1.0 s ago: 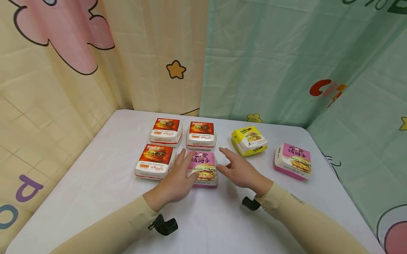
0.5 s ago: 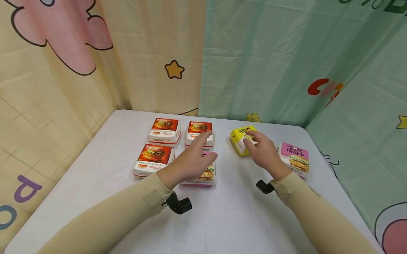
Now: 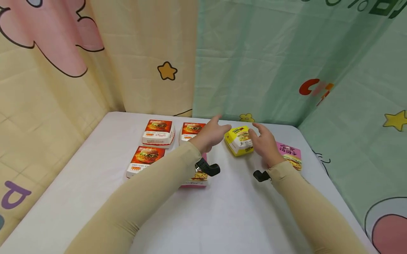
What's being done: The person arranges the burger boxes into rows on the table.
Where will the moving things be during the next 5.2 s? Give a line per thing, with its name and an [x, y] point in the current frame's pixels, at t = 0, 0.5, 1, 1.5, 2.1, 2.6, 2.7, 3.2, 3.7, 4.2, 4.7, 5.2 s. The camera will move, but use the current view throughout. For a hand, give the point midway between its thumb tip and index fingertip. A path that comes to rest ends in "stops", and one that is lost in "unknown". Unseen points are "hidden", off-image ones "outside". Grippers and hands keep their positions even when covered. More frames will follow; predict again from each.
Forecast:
yellow burger box: [240, 140] [241, 140] [240, 140] [239, 140] [237, 140] [235, 140] [234, 140] [231, 139] stops
left hand: [225, 120] [234, 129] [236, 137] [235, 137] [233, 138] [229, 137] [228, 137] [225, 135] stops
right hand: [251, 126] [250, 129] [249, 135] [248, 137] unknown

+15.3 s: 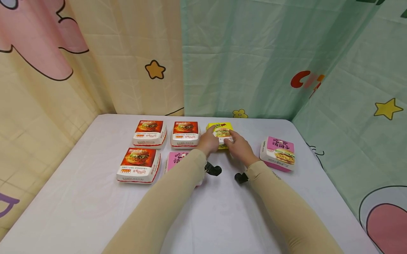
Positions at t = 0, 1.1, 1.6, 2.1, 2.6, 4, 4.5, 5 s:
pink burger box: [278, 153] [278, 153] [278, 153] [278, 153] [278, 153] [278, 153] [277, 153] [267, 161]
left hand: [215, 132] [214, 133] [214, 134] [213, 134] [214, 133] [246, 153] [261, 159] [259, 160]
right hand: [226, 135] [226, 136] [226, 137] [226, 137] [226, 136] [270, 126] [284, 147] [269, 155]

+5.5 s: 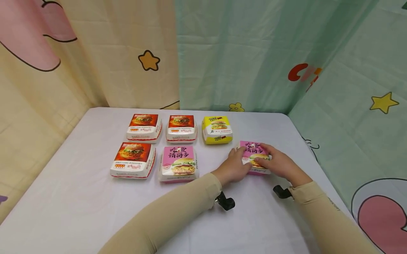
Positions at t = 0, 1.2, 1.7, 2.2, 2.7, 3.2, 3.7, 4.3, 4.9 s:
pink burger box: [254, 157] [230, 159] [228, 159] stops
left hand: [249, 156] [226, 160] [223, 160] stops
right hand: [257, 152] [233, 154] [231, 154] stops

